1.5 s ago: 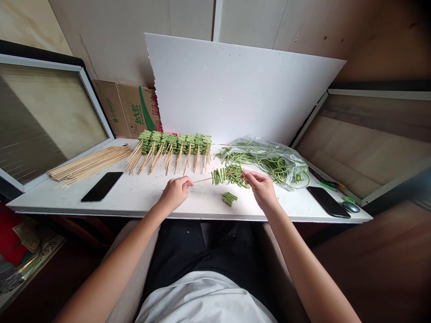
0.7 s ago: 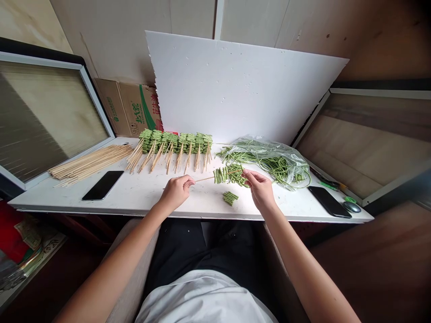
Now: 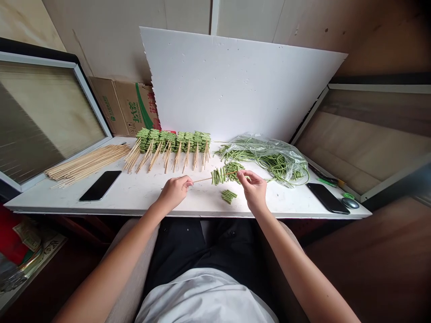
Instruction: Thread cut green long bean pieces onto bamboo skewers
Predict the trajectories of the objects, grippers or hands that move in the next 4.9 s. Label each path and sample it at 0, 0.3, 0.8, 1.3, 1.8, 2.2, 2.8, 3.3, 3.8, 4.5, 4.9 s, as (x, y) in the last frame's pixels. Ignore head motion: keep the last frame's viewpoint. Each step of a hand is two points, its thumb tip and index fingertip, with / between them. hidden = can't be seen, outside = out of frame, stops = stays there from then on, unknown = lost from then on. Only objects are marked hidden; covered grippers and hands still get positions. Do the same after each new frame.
cut green bean piece: (238, 173) (241, 169) (240, 169) (241, 167) (240, 169) (237, 172) (237, 172) (233, 174) (231, 176) (228, 178) (224, 179)
left hand: (185, 184)/(191, 186) (193, 182)/(194, 182) (190, 182)/(194, 186) (195, 182)/(196, 181) (188, 182)/(195, 186) (184, 188)/(194, 189) (190, 183)/(195, 187) (187, 187)/(196, 188) (180, 185)/(192, 184) (177, 183)/(190, 183) (176, 184)/(189, 183)
right hand: (239, 172)/(238, 173) (242, 169)/(240, 172) (240, 171)/(239, 171) (242, 170)/(241, 170) (240, 171)/(239, 172) (237, 173)/(236, 174) (237, 172)/(236, 174) (234, 175)/(233, 177) (231, 176)/(232, 179) (229, 176)/(229, 178) (226, 180)/(226, 180)

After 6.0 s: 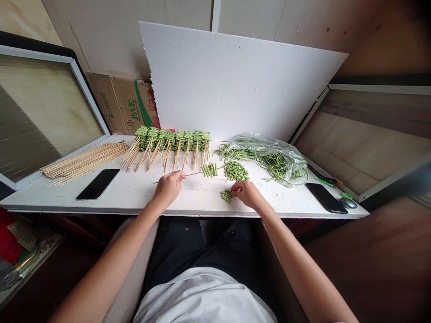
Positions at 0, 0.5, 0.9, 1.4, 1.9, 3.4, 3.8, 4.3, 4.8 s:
cut green bean piece: (232, 192) (238, 177) (239, 175) stops
left hand: (179, 178)/(185, 179) (182, 178)/(187, 179) (182, 180)/(189, 181) (183, 180)/(189, 180) (182, 180)/(189, 181) (179, 181)/(188, 182) (177, 182)/(188, 182) (180, 184)/(189, 185) (189, 180)/(190, 182)
right hand: (233, 192)/(231, 191) (238, 173)/(238, 177) (242, 171)/(240, 175) (241, 170)/(238, 176) (241, 171)/(237, 176) (238, 172)/(235, 176) (236, 173)/(235, 177) (236, 173)/(235, 175) (238, 171)/(237, 172)

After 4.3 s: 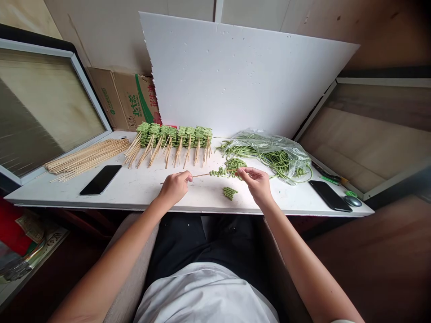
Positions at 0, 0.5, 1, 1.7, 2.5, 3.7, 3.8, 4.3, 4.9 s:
cut green bean piece: (238, 170) (240, 169) (236, 171) (234, 172) (236, 170) (227, 175) (227, 175) (227, 175) (222, 173)
left hand: (182, 181)/(191, 181) (191, 176)/(192, 179) (184, 179)/(190, 180) (179, 180)/(188, 179) (187, 173)/(189, 176) (180, 174)/(188, 177) (179, 174)/(188, 177) (177, 175)/(187, 177) (182, 172)/(187, 175)
right hand: (239, 170)/(237, 171) (240, 168)/(240, 169) (236, 171)/(235, 172) (235, 174)/(233, 173) (237, 170)/(235, 168) (227, 178)/(227, 175) (227, 178)/(227, 175) (225, 179)/(226, 175) (231, 185)/(229, 184)

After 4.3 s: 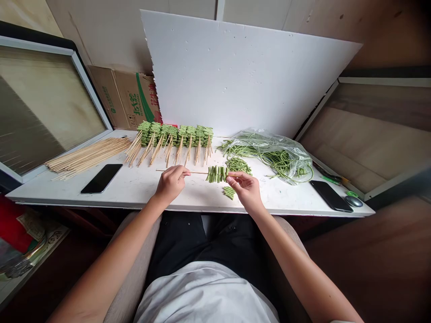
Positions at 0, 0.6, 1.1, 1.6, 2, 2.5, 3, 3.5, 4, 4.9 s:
cut green bean piece: (228, 174) (223, 172) (220, 171) (222, 169) (225, 170) (224, 169) (224, 170) (225, 169) (224, 171) hidden
cut green bean piece: hidden hidden (234, 188) (238, 174) (237, 174) (236, 173) (236, 173) (236, 171) (235, 171) (231, 175)
left hand: (178, 174)/(188, 176) (182, 171)/(188, 174) (185, 172)/(188, 174) (185, 173)/(192, 173) (187, 173)/(193, 174) (185, 173)/(192, 175) (181, 174)/(191, 174) (182, 174)/(192, 175) (179, 178)/(192, 176) (177, 178)/(191, 176)
right hand: (226, 178)/(227, 175) (232, 184)/(230, 183) (234, 187)/(234, 187) (238, 172)/(236, 174) (240, 169)/(235, 174) (238, 169)/(235, 174) (237, 171)/(235, 172) (237, 171)/(236, 169) (236, 172)/(235, 170) (233, 172)/(233, 175)

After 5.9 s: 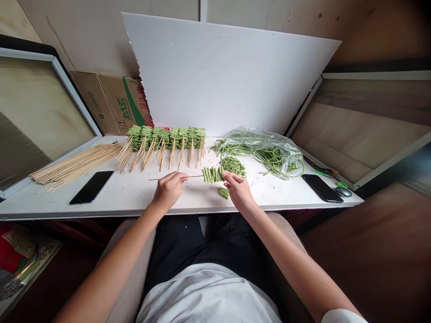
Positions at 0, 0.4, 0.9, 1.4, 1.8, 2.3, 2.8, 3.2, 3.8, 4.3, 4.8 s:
cut green bean piece: (222, 174) (219, 170) (212, 168) (214, 168) (218, 169) (218, 170) (217, 172) (219, 172) (217, 174) (216, 174) hidden
cut green bean piece: hidden hidden (226, 188) (231, 174) (229, 173) (228, 173) (227, 173) (227, 173) (225, 173) (222, 175) (221, 174)
left hand: (181, 177)/(188, 179) (180, 176)/(186, 178) (178, 177)/(183, 178) (179, 176)/(184, 177) (181, 176)/(186, 178) (181, 177)/(186, 178) (177, 178)/(185, 180) (176, 180)/(185, 181) (173, 184)/(186, 181) (177, 179)/(184, 181) (174, 181)/(184, 180)
right hand: (223, 173)/(224, 179) (230, 167)/(226, 167) (222, 190)/(226, 190) (230, 171)/(229, 173) (231, 169)/(228, 171) (230, 170)/(227, 171) (229, 170)/(227, 174) (229, 171)/(227, 174) (225, 173)/(225, 173) (223, 174)/(223, 178) (221, 175)/(222, 177)

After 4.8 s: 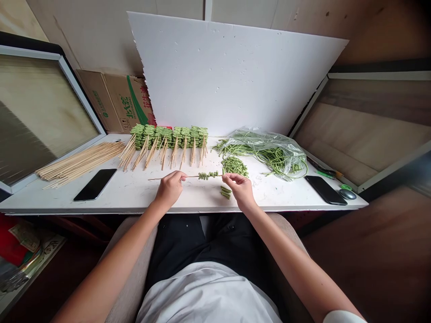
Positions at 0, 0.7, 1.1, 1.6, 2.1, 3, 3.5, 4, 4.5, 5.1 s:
cut green bean piece: (223, 174) (224, 175) (223, 175) (223, 176) (222, 176) (216, 166) (224, 168) stops
cut green bean piece: hidden hidden hidden hidden hidden (228, 180) (233, 171) stops
right hand: (223, 175)/(224, 177) (223, 175)/(223, 178) (223, 175)/(224, 177) (223, 176)/(224, 177) (223, 176)/(223, 178) (226, 182)/(228, 182) (236, 168)/(230, 170) stops

